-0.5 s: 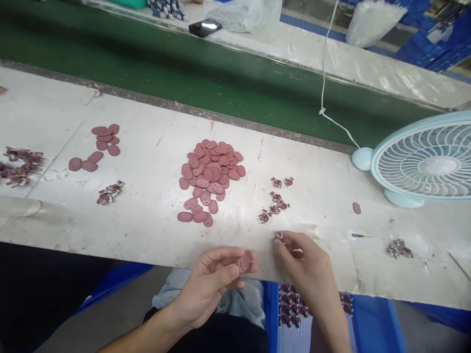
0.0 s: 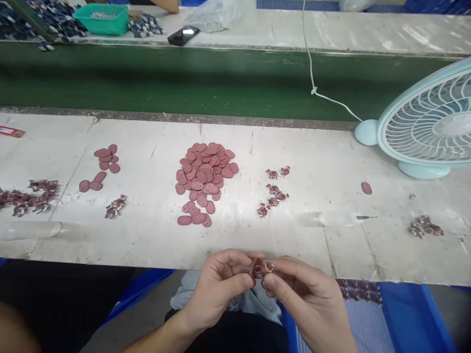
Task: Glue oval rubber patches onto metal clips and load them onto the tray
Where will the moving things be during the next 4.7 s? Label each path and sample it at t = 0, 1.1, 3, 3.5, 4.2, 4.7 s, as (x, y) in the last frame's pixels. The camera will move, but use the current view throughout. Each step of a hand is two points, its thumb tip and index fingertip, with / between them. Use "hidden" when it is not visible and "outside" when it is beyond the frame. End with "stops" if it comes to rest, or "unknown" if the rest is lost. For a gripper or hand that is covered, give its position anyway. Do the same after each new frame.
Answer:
clear glue bottle: (337, 219) (337, 219) (337, 219) (337, 219) (337, 217) (344, 311)
maroon oval rubber patch: (256, 268) (268, 286) (359, 319) (394, 346) hidden hidden
maroon metal clip: (267, 268) (278, 284) (359, 318) (394, 345) hidden hidden
maroon oval rubber patch: hidden hidden hidden (212, 261) (251, 272) (266, 276)
left hand: (253, 279)/(250, 267) (257, 278)/(256, 281) unknown
right hand: (265, 279)/(261, 264) (268, 280)/(266, 271) (340, 318)/(343, 319) unknown

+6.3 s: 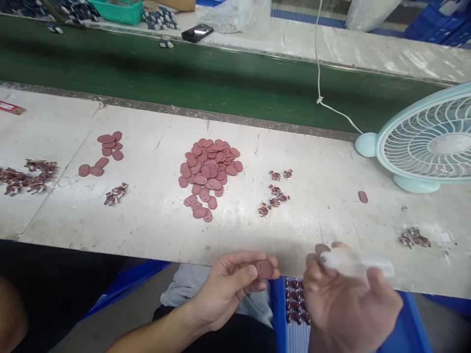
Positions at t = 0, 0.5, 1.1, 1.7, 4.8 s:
clear glue bottle: (357, 266) (342, 232) stops
maroon oval rubber patch: (264, 269) (248, 259) (236, 253) (248, 264) (328, 322)
maroon metal clip: (263, 209) (263, 209) (262, 234) (258, 261) (326, 321)
left hand: (258, 267)/(266, 258) (243, 257)/(251, 249) (233, 254)/(239, 245) (245, 269)/(244, 267) unknown
right hand: (367, 267)/(341, 247) (299, 226)/(288, 222) (265, 240)/(260, 236) (256, 271)/(252, 256) (326, 322)/(329, 321)

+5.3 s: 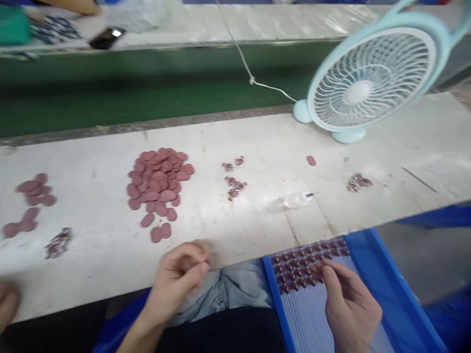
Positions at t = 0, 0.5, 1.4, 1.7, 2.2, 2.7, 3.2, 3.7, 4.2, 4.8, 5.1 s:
clear glue bottle: (291, 202) (291, 202) (295, 274) (289, 273) (288, 275) (287, 278) (292, 206) stops
maroon oval rubber patch: (165, 240) (204, 270) (222, 270) (218, 269) (215, 269) (218, 268) (211, 265) (197, 260) (181, 262) (183, 267) (188, 268)
maroon metal clip: hidden hidden hidden hidden hidden hidden hidden hidden hidden (225, 216) (239, 218)
maroon metal clip: (239, 161) (239, 161) (239, 161) (239, 161) (239, 161) (239, 161) (239, 161) (239, 161) (237, 168) (244, 185) (244, 185)
right hand: (321, 266)/(322, 259) (316, 195)/(282, 183) (263, 280)/(253, 257) (255, 277)/(246, 260) (250, 279)/(241, 262) (247, 286)/(238, 264) (295, 202)/(282, 199) (217, 210)/(220, 185) (211, 208)/(214, 178) (229, 223)/(225, 216) (234, 222)/(242, 216)

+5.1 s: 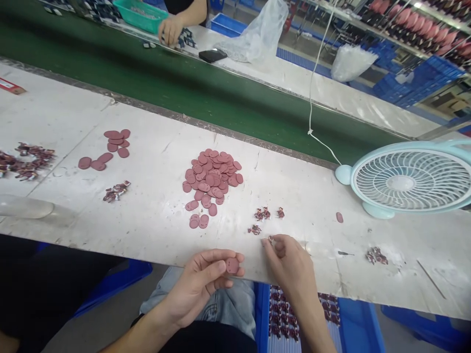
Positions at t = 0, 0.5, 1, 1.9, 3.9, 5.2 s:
maroon oval rubber patch: (232, 266) (239, 266) (248, 271) (251, 269) hidden hidden
maroon metal clip: (271, 240) (270, 278) (256, 270) (256, 266) hidden hidden
maroon oval rubber patch: (194, 222) (194, 222) (194, 222) (194, 222) (219, 267) (262, 278)
left hand: (228, 262)/(236, 256) (234, 269)/(238, 258) (243, 278)/(243, 272) (245, 274)/(246, 281) (223, 259)/(225, 254) (262, 281)/(265, 268)
right hand: (268, 242)/(272, 239) (269, 282)/(269, 272) (255, 279)/(254, 267) (255, 277)/(255, 269) (368, 313)/(336, 297) unknown

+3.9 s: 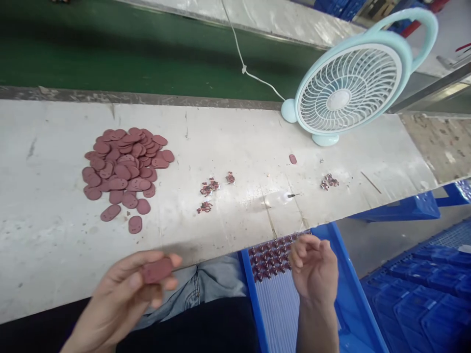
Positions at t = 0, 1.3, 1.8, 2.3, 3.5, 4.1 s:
clear glue bottle: (277, 200) hidden (277, 271) (293, 242) (282, 197) (282, 197)
maroon oval rubber patch: (158, 270) (207, 260) (208, 260) (207, 260) (179, 254) (198, 257)
maroon metal clip: (205, 207) (205, 207) (205, 207) (205, 207) (216, 237) (218, 251)
left hand: (148, 264)/(157, 255) (200, 267)/(209, 247) (200, 266)/(210, 247) (201, 264)/(208, 246) (176, 258)/(182, 242) (191, 263)/(196, 249)

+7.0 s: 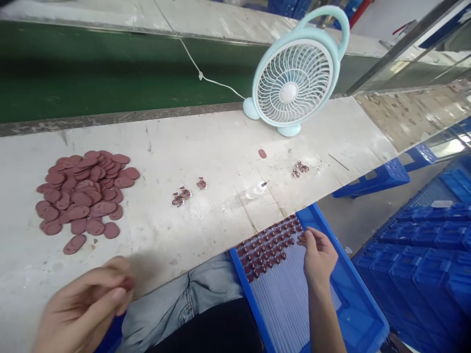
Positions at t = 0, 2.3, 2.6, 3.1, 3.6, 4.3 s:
clear glue bottle: (255, 191) (228, 261) (248, 202) (235, 203) stops
maroon oval rubber patch: (125, 284) (164, 273) (153, 275) (138, 280) (141, 276) (158, 274)
maroon metal clip: (202, 183) (202, 183) (202, 183) (206, 182) (193, 254) (182, 261)
left hand: (129, 278)/(128, 277) (166, 275)/(179, 255) (157, 276)/(168, 258) (141, 279)/(155, 260) (148, 279)/(155, 260) (166, 280)/(162, 283)
right hand: (306, 232)/(303, 229) (222, 249)/(220, 238) (261, 197)/(247, 193) (193, 186)/(199, 182) (178, 271)/(182, 256) (168, 277)/(173, 272)

